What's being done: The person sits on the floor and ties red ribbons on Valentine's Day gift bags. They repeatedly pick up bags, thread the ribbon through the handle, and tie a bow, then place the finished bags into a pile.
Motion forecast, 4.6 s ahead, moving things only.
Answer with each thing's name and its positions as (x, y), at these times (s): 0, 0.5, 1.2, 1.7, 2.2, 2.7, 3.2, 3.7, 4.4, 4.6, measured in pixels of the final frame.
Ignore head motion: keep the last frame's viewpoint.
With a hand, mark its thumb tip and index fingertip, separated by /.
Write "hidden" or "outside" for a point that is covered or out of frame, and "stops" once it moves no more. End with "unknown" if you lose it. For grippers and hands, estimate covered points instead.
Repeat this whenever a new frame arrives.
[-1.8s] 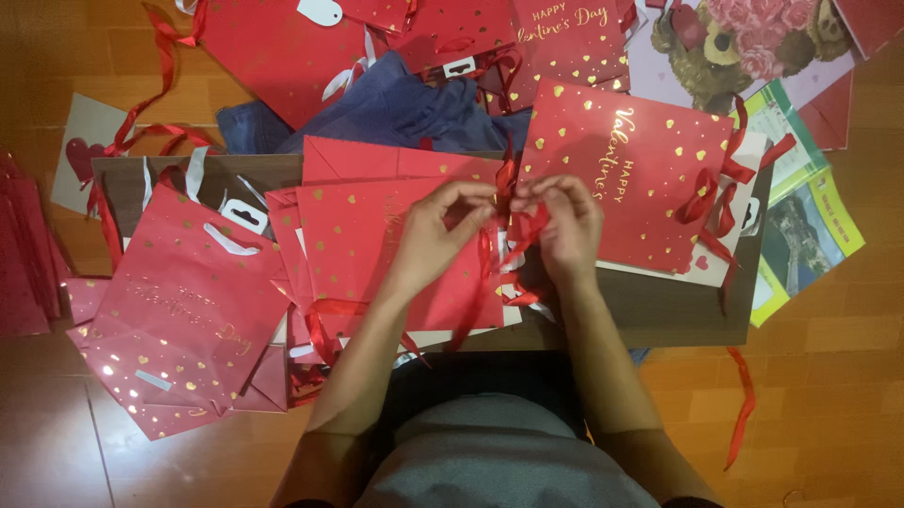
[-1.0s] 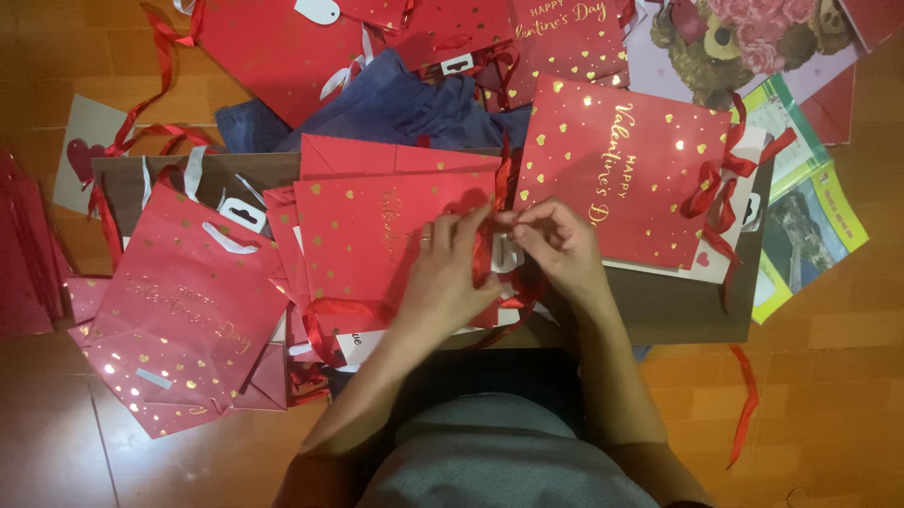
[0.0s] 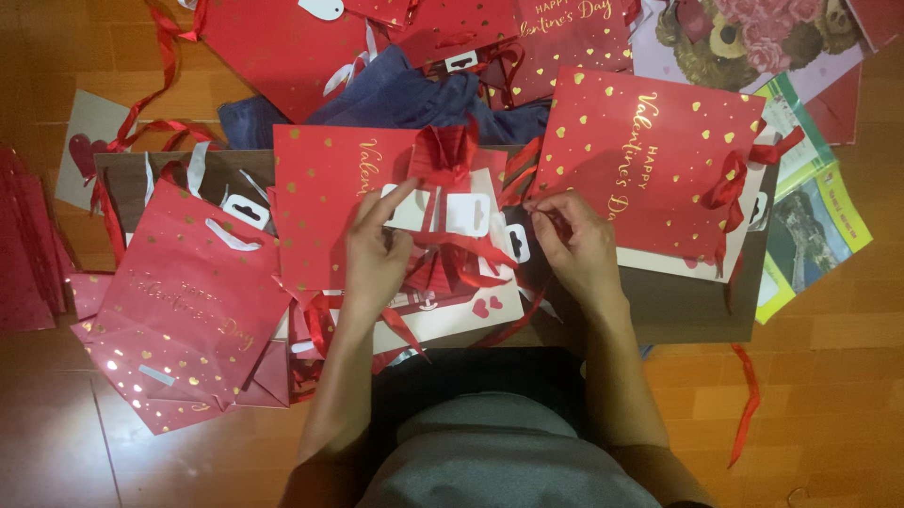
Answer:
white 'Packed with Love' gift bag: (417, 275) (417, 275) (411, 274) (415, 274) (399, 278) (393, 280) (380, 280) (382, 282) (372, 279) (369, 282)
left hand: (398, 238)/(413, 181) (465, 256)/(450, 183) (453, 236)/(453, 186) (496, 270)/(452, 181) (461, 273)/(448, 190) (453, 259)/(456, 179) (466, 252)/(450, 191) (455, 259)/(464, 187) (424, 254)/(435, 187) (424, 252)/(439, 181)
right hand: (536, 213)/(538, 210) (479, 264)/(486, 257) (508, 265)/(514, 261) (517, 268)/(522, 268) (527, 253)/(528, 256) (546, 243)/(547, 249) (487, 287)/(495, 282) (505, 271)/(508, 264) (491, 251)/(501, 250) (484, 263)/(496, 258)

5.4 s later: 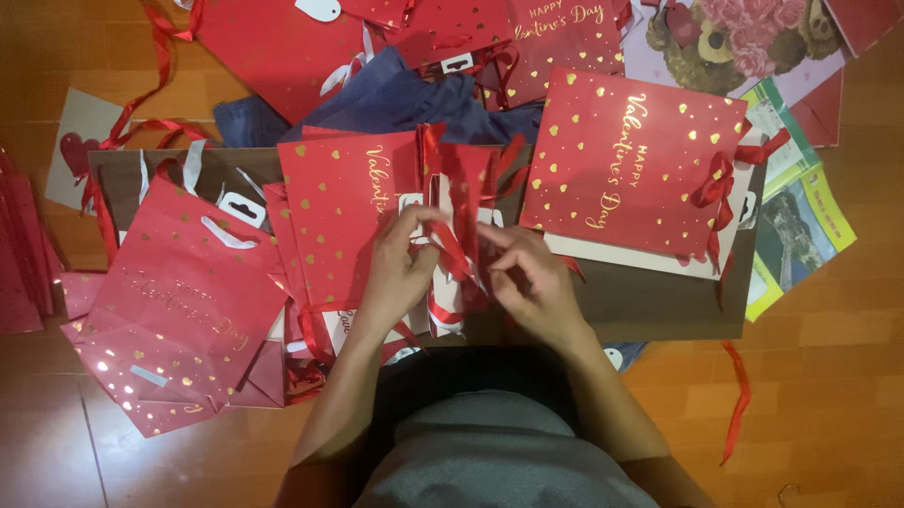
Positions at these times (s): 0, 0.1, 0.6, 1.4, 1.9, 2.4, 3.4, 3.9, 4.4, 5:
red Valentine's gift bag with gold hearts: (356, 219) (357, 220) (357, 219) (358, 218) (354, 217) (318, 218) (334, 225) stops
white 'Packed with Love' gift bag: (376, 277) (376, 277) (377, 277) (377, 275) (371, 274) (343, 275) stops
left hand: (427, 249)/(443, 217) (424, 248)/(445, 198) (444, 251)/(448, 200) (439, 248)/(428, 181) (438, 237)/(407, 171) (390, 253)/(384, 161) (420, 288)/(426, 202) (410, 279)/(435, 211) (448, 281)/(435, 222) (427, 263)/(441, 214)
right hand: (495, 277)/(502, 273) (482, 285)/(488, 284) (473, 295)/(480, 293) (488, 282)/(493, 281) (445, 325)/(458, 319) (481, 280)/(489, 275) (446, 317)/(458, 316) (460, 246)/(460, 237) (461, 232)/(460, 224) (461, 233)/(460, 224)

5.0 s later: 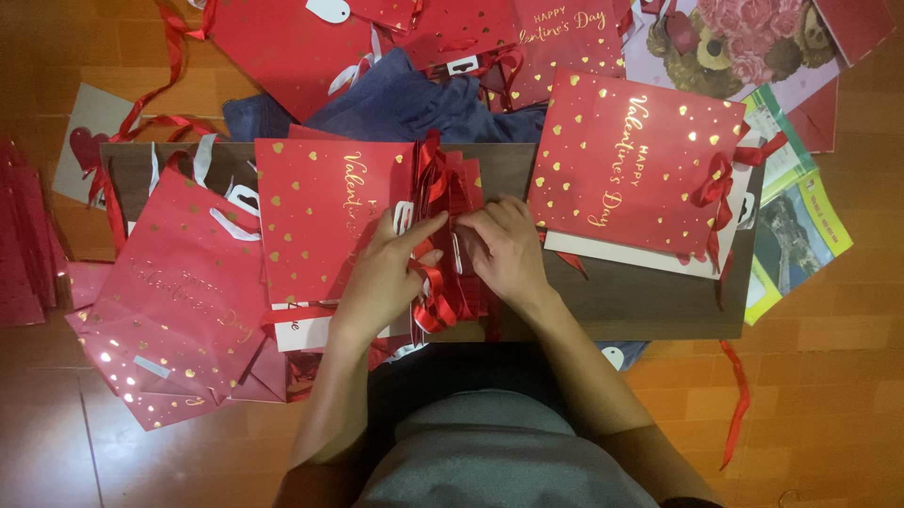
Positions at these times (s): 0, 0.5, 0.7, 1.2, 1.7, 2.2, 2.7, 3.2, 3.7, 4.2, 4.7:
left hand: (430, 260)/(445, 212) (427, 261)/(445, 212) (432, 259)/(443, 209) (427, 262)/(444, 210) (430, 259)/(446, 212) (431, 257)/(446, 212) (429, 251)/(446, 215) (439, 266)/(446, 223) (434, 285)/(436, 256) (426, 282)/(442, 270) (438, 267)/(451, 249)
right hand: (464, 231)/(463, 222) (468, 228)/(465, 221) (473, 225)/(473, 216) (471, 229)/(473, 217) (474, 248)/(472, 243) (472, 255)/(472, 247) (476, 266)/(471, 259) (466, 279)/(469, 272) (464, 284)/(467, 274) (476, 270)/(489, 228) (463, 279)/(463, 268)

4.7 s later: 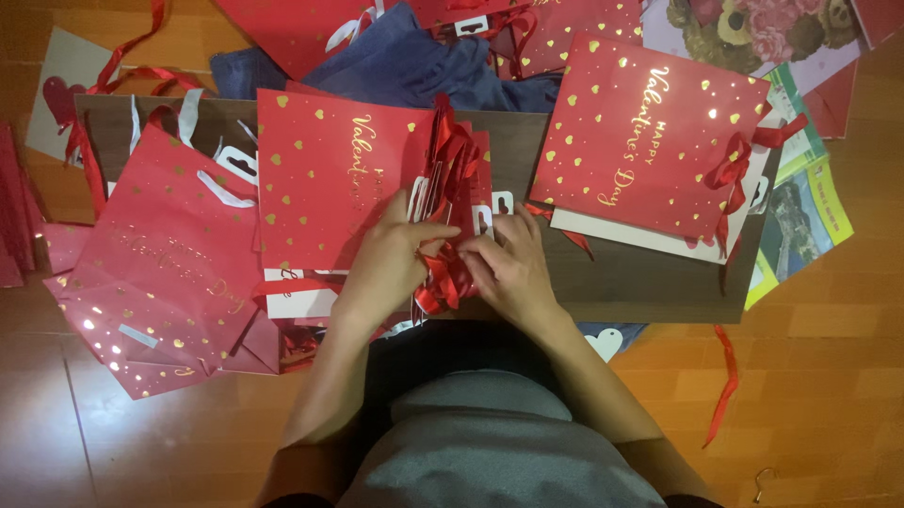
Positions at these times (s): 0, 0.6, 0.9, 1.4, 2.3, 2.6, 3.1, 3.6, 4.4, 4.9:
left hand: (439, 244)/(454, 225) (427, 250)/(458, 210) (423, 241)/(443, 211) (412, 252)/(438, 195) (439, 231)/(448, 195) (425, 251)/(448, 199) (430, 245)/(451, 198) (426, 248)/(450, 194) (420, 244)/(439, 203) (424, 245)/(437, 208)
right hand: (465, 257)/(465, 246) (540, 264)/(552, 254) (557, 221)/(575, 205) (511, 198)/(503, 181) (480, 204)/(471, 185) (485, 192)/(481, 182) (480, 193)/(481, 180) (486, 209)/(477, 193) (464, 223)/(458, 208) (459, 223)/(461, 193)

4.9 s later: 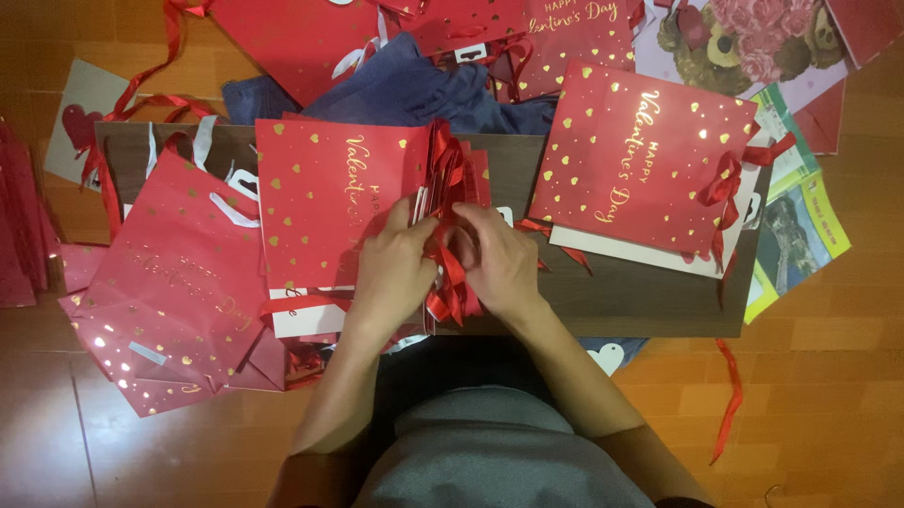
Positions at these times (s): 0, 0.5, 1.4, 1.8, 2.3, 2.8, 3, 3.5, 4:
red Valentine's gift bag with gold hearts: (343, 206) (337, 200) (328, 195) (320, 195) (331, 191) stops
white 'Packed with Love' gift bag: (349, 257) (344, 253) (329, 260) stops
left hand: (424, 257)/(436, 221) (417, 254)/(437, 229) (452, 218)/(460, 178) (442, 218)/(456, 211) (446, 213)/(451, 199) (463, 223)/(473, 202) (459, 216)/(466, 200) (465, 214)/(457, 201) (445, 229)/(462, 173)
right hand: (458, 235)/(459, 206) (475, 249)/(462, 204) (481, 244)/(468, 207) (486, 227)/(486, 206) (486, 227)/(492, 198) (492, 224)/(486, 199) (494, 223)/(493, 188) (494, 226)/(503, 185) (483, 215)/(493, 180)

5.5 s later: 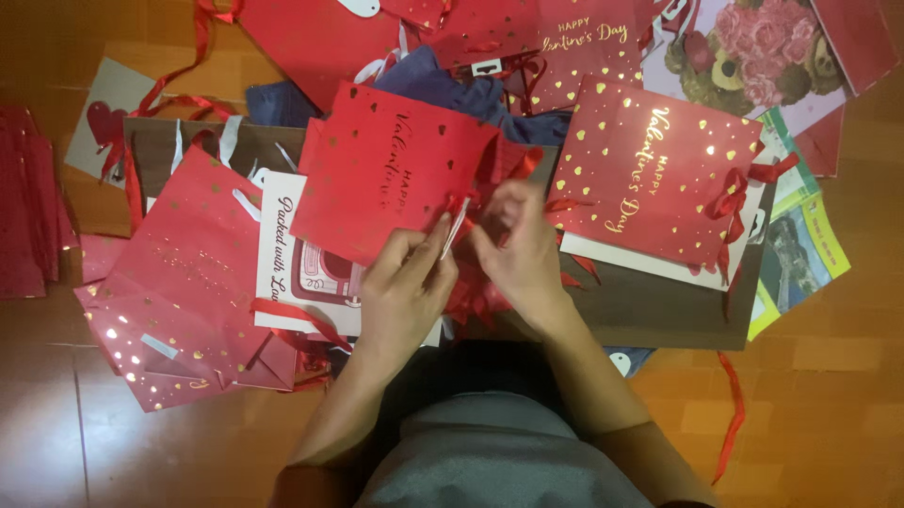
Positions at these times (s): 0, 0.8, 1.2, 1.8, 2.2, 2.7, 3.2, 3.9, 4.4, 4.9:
red Valentine's gift bag with gold hearts: (398, 181) (463, 131) (470, 113) (459, 120) (470, 114) (471, 126) (469, 130) (472, 121) (456, 116) (488, 114)
left hand: (443, 249)/(446, 217) (460, 221)/(474, 180) (477, 201)/(489, 159) (469, 199)/(482, 159) (476, 199)/(488, 163) (480, 205)/(494, 166) (487, 203)/(501, 168) (492, 213)/(511, 175) (468, 185)/(484, 151) (503, 216)/(527, 182)
right hand: (472, 221)/(496, 190) (498, 229)/(494, 202) (580, 239)/(621, 170) (517, 248)/(508, 216) (515, 264)/(511, 253) (537, 250)/(521, 223) (516, 249)/(510, 224) (524, 235)/(528, 198) (527, 266)/(508, 218) (530, 246)/(512, 208)

